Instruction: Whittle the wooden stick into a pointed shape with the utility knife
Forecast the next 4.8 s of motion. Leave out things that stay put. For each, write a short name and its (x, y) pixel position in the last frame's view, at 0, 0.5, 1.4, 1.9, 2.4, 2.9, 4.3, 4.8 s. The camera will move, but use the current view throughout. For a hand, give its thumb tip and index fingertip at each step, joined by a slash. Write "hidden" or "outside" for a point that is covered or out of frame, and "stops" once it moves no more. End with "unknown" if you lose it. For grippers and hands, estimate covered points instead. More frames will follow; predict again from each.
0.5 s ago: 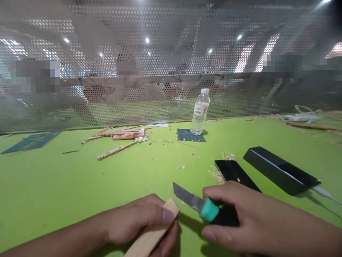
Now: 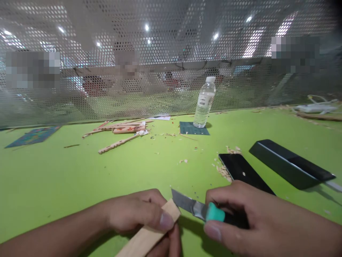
pale tapered wooden stick: (142, 240) (132, 243) (132, 246) (134, 244) (133, 244) (134, 247) (131, 246) (135, 240)
black and teal utility knife: (215, 213) (218, 214) (216, 239) (210, 246) (218, 239) (220, 244) (190, 126) (184, 125)
left hand: (176, 221)/outside (174, 227)/outside (175, 226)/outside (177, 221)/outside (176, 219)/outside (179, 224)/outside (184, 220)/(190, 230) unknown
right hand: (200, 226)/(220, 234) (208, 228)/(229, 236) outside outside outside outside (177, 123)/(181, 122) (170, 127)/(174, 124)

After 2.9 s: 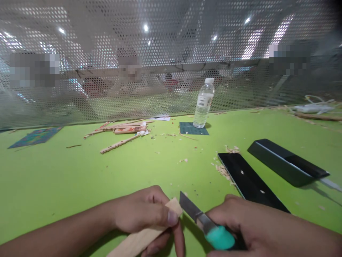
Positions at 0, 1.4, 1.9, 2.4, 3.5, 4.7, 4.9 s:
pale tapered wooden stick: (138, 240) (135, 241) (137, 235) (140, 231) (153, 245) outside hidden
black and teal utility knife: (219, 238) (190, 126) (184, 125) (159, 141) (215, 158) outside outside
left hand: (180, 218)/outside (184, 215)/(190, 225) unknown
right hand: outside (177, 123)/(181, 122) (170, 128)/(174, 124) (162, 131)/(165, 124) (202, 154)/(195, 159) outside outside

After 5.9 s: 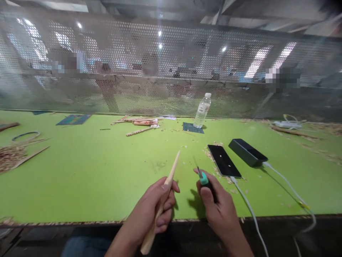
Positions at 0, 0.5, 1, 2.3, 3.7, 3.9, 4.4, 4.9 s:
pale tapered wooden stick: (161, 202) (160, 196) (163, 195) (164, 199) stops
black and teal utility knife: (204, 178) (185, 185) (183, 190) (189, 183) (185, 193) (185, 192) (195, 185) (185, 194)
left hand: (171, 182)/(178, 191) (177, 186)/(174, 188) (178, 186)/(174, 189) (181, 190)/(174, 188) (185, 191)/(175, 197) (185, 190)/(175, 200) (183, 189)/(177, 197) (186, 193)/(176, 199)
right hand: (200, 188)/(195, 175) (186, 192)/(180, 178) (184, 196)/(179, 180) (189, 190)/(187, 174) (186, 199)/(180, 181) (185, 199)/(180, 181) (193, 192)/(191, 175) (186, 201)/(180, 182)

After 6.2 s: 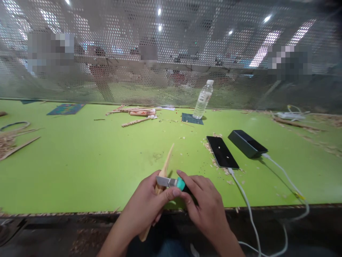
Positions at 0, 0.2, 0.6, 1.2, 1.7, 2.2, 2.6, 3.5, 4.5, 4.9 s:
black and teal utility knife: (181, 184) (181, 183) (192, 175) (183, 181) (191, 175) (196, 174) (192, 172) (181, 175) stops
left hand: (182, 186)/(170, 189) (180, 183)/(171, 191) (179, 180)/(169, 189) (180, 181)/(174, 190) (179, 179)/(171, 193) (174, 178)/(172, 189) (175, 179)/(174, 186) (176, 179)/(172, 187) (175, 175)/(171, 190) (175, 175)/(171, 190)
right hand: (181, 191)/(177, 172) (181, 189)/(179, 171) (189, 183)/(190, 166) (183, 187)/(180, 169) (188, 180)/(189, 165) (193, 180)/(193, 169) (190, 178)/(191, 170) (179, 172)/(189, 188) (179, 173)/(182, 182) (178, 172)/(182, 183)

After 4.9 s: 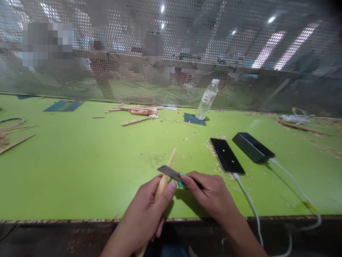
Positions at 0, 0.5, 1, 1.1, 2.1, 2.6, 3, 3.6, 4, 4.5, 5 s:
black and teal utility knife: (183, 180) (183, 182) (192, 173) (192, 173) (183, 177) (180, 179) (180, 181) (194, 174) (180, 182) (189, 170) (182, 183)
left hand: (179, 182)/(174, 197) (179, 182)/(172, 196) (177, 180)/(168, 199) (172, 177)/(167, 200) (175, 182)/(173, 192) (172, 181)/(172, 192) (174, 181)/(171, 193) (177, 186)/(173, 190) (177, 185)/(172, 187) (175, 180)/(172, 189) (177, 183)/(173, 190)
right hand: (182, 178)/(185, 188) (181, 180)/(184, 191) (192, 170)/(194, 187) (192, 170)/(194, 187) (182, 176)/(184, 185) (179, 176)/(185, 189) (178, 179)/(186, 194) (192, 178)/(185, 166) (180, 190)/(174, 172) (187, 177)/(186, 162) (180, 191)/(175, 174)

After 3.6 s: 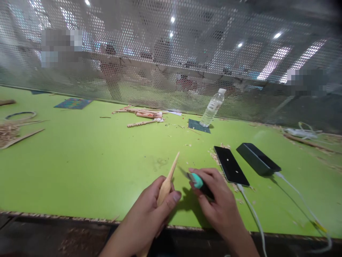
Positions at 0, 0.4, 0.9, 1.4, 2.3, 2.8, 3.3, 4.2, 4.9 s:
black and teal utility knife: (198, 181) (183, 188) (193, 176) (185, 189) (193, 177) (188, 181) (183, 189) (187, 181) (191, 174)
left hand: (182, 191)/(176, 196) (181, 191)/(175, 193) (180, 186)/(175, 195) (182, 188)/(176, 196) (174, 184)/(178, 185) (177, 191)/(175, 186) (184, 193)/(175, 194) (179, 185)/(173, 195) (173, 189)/(173, 189)
right hand: (196, 184)/(189, 171) (183, 196)/(178, 177) (191, 184)/(191, 168) (183, 198)/(179, 179) (190, 184)/(190, 169) (186, 188)/(184, 174) (181, 199)/(176, 184) (185, 188)/(183, 174) (187, 180)/(188, 169)

